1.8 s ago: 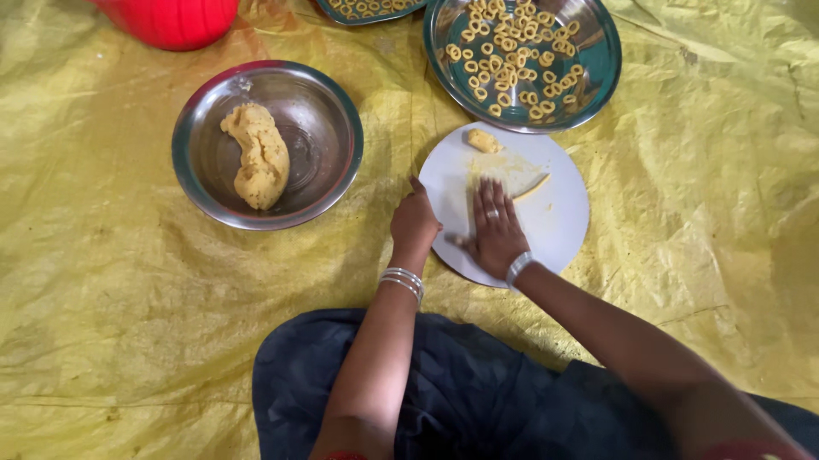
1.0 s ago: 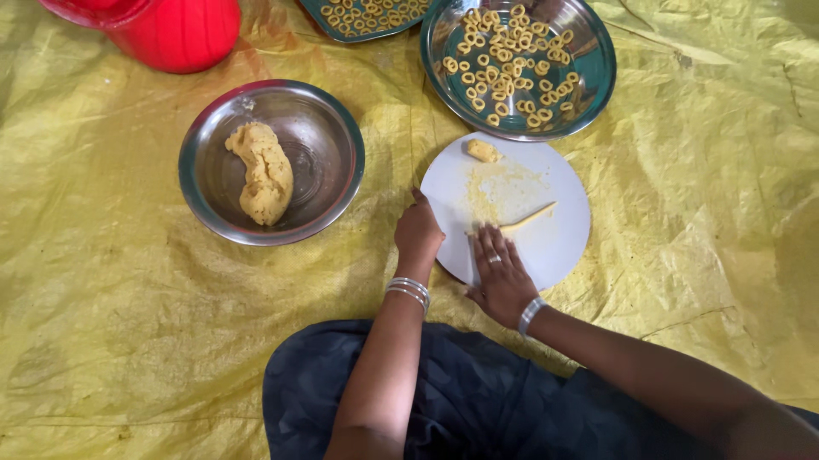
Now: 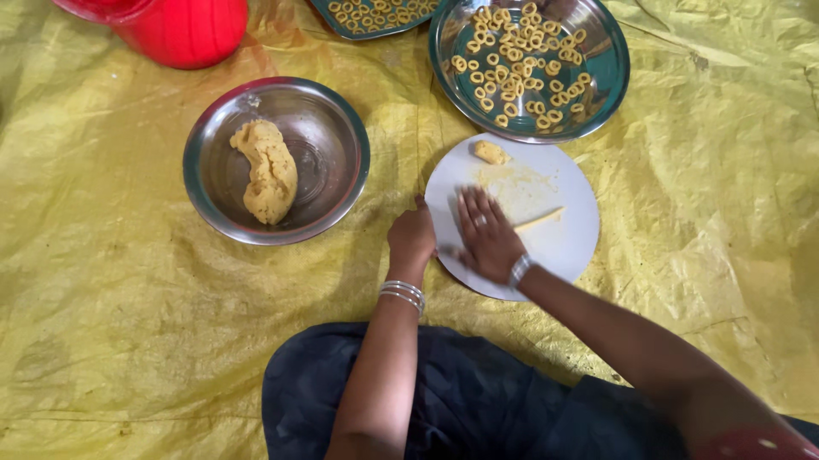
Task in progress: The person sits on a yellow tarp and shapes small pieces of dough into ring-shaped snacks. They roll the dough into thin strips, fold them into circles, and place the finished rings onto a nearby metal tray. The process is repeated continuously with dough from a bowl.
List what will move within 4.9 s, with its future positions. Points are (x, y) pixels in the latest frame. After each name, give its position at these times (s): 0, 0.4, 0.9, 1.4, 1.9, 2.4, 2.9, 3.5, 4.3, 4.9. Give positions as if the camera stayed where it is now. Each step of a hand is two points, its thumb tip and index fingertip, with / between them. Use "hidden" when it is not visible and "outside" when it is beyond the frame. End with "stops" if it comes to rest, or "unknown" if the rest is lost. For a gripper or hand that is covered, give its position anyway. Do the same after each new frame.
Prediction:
thin dough strip: (517, 227) (510, 198) (516, 238) (508, 213) (514, 232) (514, 228) (518, 233) stops
left hand: (424, 222)/(412, 192) (426, 240)/(412, 191) (423, 217)/(413, 194) (421, 220)/(408, 192) (422, 218)/(409, 193) (423, 222)/(407, 191) (425, 228)/(408, 191) (423, 227)/(409, 197) (422, 229)/(405, 195) (424, 234)/(406, 196)
right hand: (452, 250)/(462, 196) (432, 181)/(452, 130) (472, 226)/(486, 175) (470, 184)/(511, 136) (468, 224)/(507, 172) (479, 269)/(505, 219) (489, 287)/(505, 232) (465, 282)/(482, 229) (495, 292)/(516, 239) (506, 270)/(527, 217)

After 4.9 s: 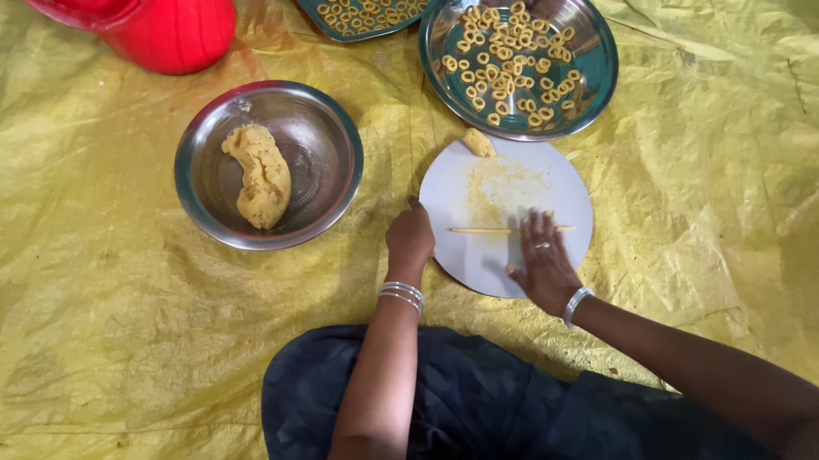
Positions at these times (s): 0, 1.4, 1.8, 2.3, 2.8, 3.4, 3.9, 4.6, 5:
thin dough strip: (512, 230) (510, 234) (502, 198) (513, 230) (500, 210) (507, 214) (504, 218) (510, 237) (509, 242)
left hand: (422, 230)/(403, 192) (421, 236)/(404, 192) (418, 228)/(406, 194) (410, 189)/(392, 170) (403, 170)/(396, 146) (402, 166)/(401, 148) (404, 166)/(403, 149) stops
right hand: (504, 263)/(524, 210) (524, 222)/(559, 173) (490, 172)/(522, 112) (449, 273)/(444, 208) (424, 232)/(428, 174) (437, 217)/(447, 159) (422, 199)/(445, 142) (467, 208)/(510, 155) (464, 220)/(508, 170)

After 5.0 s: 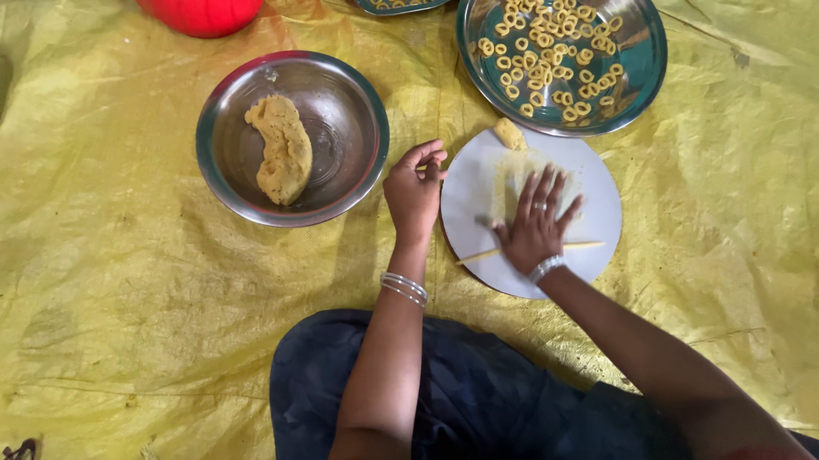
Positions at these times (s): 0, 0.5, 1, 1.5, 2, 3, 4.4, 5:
thin dough strip: (531, 245) (527, 231) (529, 233) (520, 210) (518, 197) (550, 214) (524, 206) (516, 206)
left hand: (437, 159)/(437, 141) (435, 160)/(436, 144) (437, 158)/(437, 141) (432, 161)/(433, 145) (443, 197)/(445, 198) (499, 216)/(496, 223) (502, 218)/(500, 213) (495, 230)/(479, 197)
right hand: (486, 219)/(536, 171) (446, 246)/(470, 186) (439, 261)/(455, 201) (485, 154)/(535, 109) (606, 207)/(619, 192) (519, 224)/(530, 212) (513, 230)/(520, 224) (508, 237)/(517, 231)

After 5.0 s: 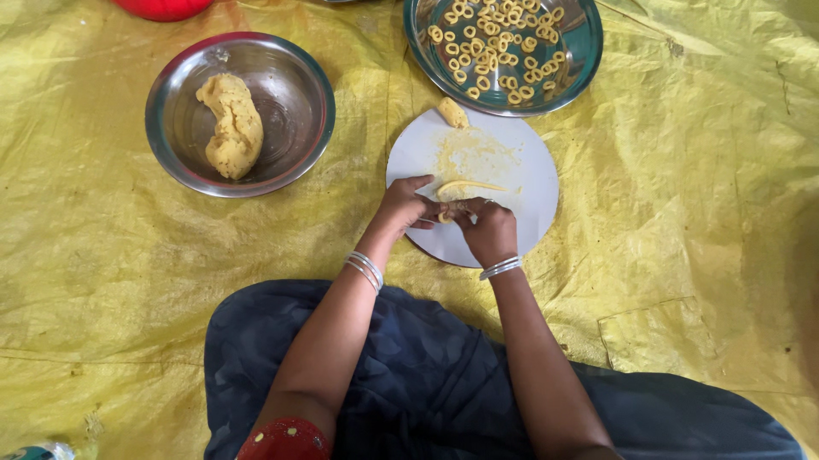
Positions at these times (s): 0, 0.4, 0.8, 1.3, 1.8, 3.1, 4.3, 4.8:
left hand: (443, 207)/(432, 177) (444, 215)/(429, 181) (441, 211)/(441, 191) (441, 210)/(443, 193) (447, 197)/(448, 198) (451, 195)/(456, 204) (445, 210)/(448, 189) (445, 208)/(440, 186)
right hand: (454, 213)/(463, 208) (457, 214)/(444, 203) (464, 208)/(464, 195) (475, 197)/(474, 195) (470, 196)/(471, 197) (467, 197)/(470, 192) (454, 209)/(462, 196) (454, 213)/(458, 202)

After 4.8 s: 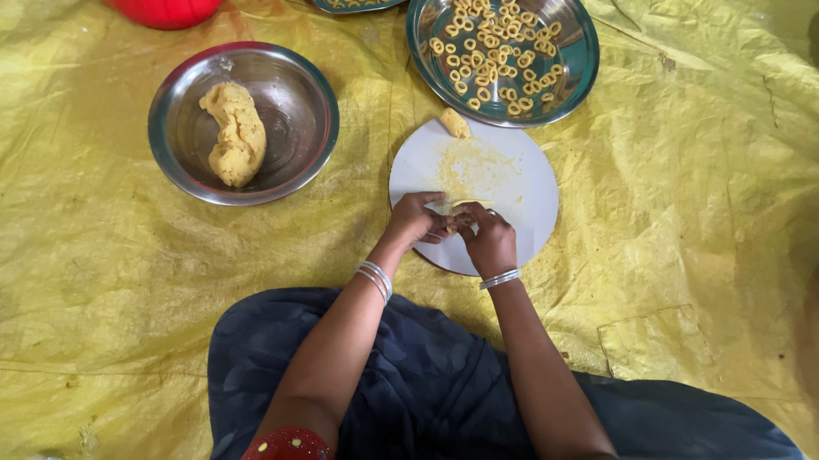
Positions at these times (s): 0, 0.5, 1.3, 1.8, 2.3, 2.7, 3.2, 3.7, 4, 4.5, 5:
thin dough strip: (461, 206) (459, 209) (471, 208) (474, 204) (476, 208) (478, 201) (458, 207) (452, 190) (454, 191) (455, 211) (455, 212)
left hand: (446, 219)/(441, 196) (451, 225)/(446, 206) (454, 233)/(455, 220) (485, 93)/(483, 91) (432, 210)/(434, 211) (443, 205)/(447, 209) (440, 198)/(438, 192) (449, 193)/(450, 184) (451, 200)/(451, 186) (442, 217)/(444, 184) (444, 220)/(441, 183)
right hand: (456, 224)/(461, 213) (459, 228)/(453, 219) (478, 209)/(484, 203) (477, 214)/(482, 208) (476, 211)/(480, 204) (477, 203)/(473, 201) (477, 203)/(472, 201) (461, 212)/(469, 205) (455, 215)/(463, 210) (450, 219)/(459, 202) (454, 219)/(464, 212)

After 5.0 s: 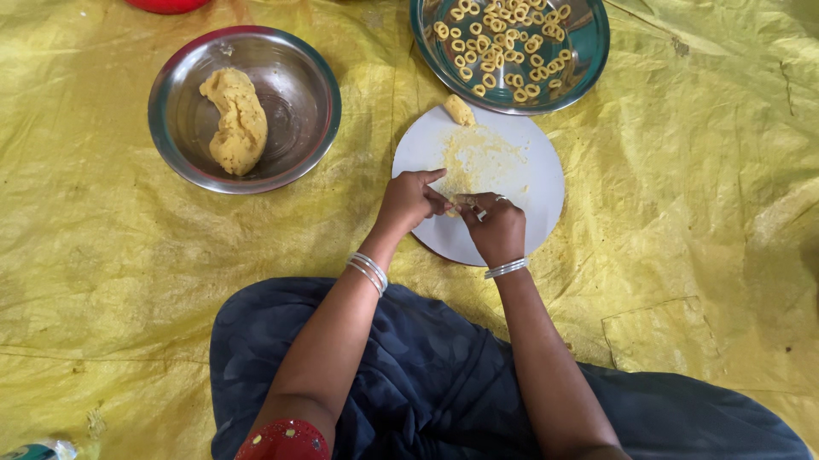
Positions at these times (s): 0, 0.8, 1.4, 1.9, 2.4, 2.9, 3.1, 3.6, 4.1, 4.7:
thin dough strip: (458, 201) (454, 197) (458, 199) (473, 197) (492, 204) (491, 207) (489, 200) (487, 202) (499, 167) hidden
small dough ring: (452, 210) (453, 211) (453, 226) (451, 220) (454, 209) (437, 224) (439, 215) hidden hidden hidden
left hand: (446, 209)/(444, 171) (449, 205)/(452, 176) (451, 216)/(446, 180) (452, 210)/(453, 179) (450, 202)/(451, 185) (435, 207)/(440, 213) (447, 196)/(448, 202) (490, 86)/(494, 87) (416, 197)/(426, 183) (429, 207)/(437, 168)
right hand: (457, 208)/(468, 201) (455, 207)/(470, 203) (468, 212)/(464, 195) (479, 208)/(477, 195) (496, 193)/(488, 193) (499, 192)/(490, 191) (495, 190)/(487, 188) (493, 191)/(485, 191) (493, 179)/(497, 167) (451, 136)/(461, 113)

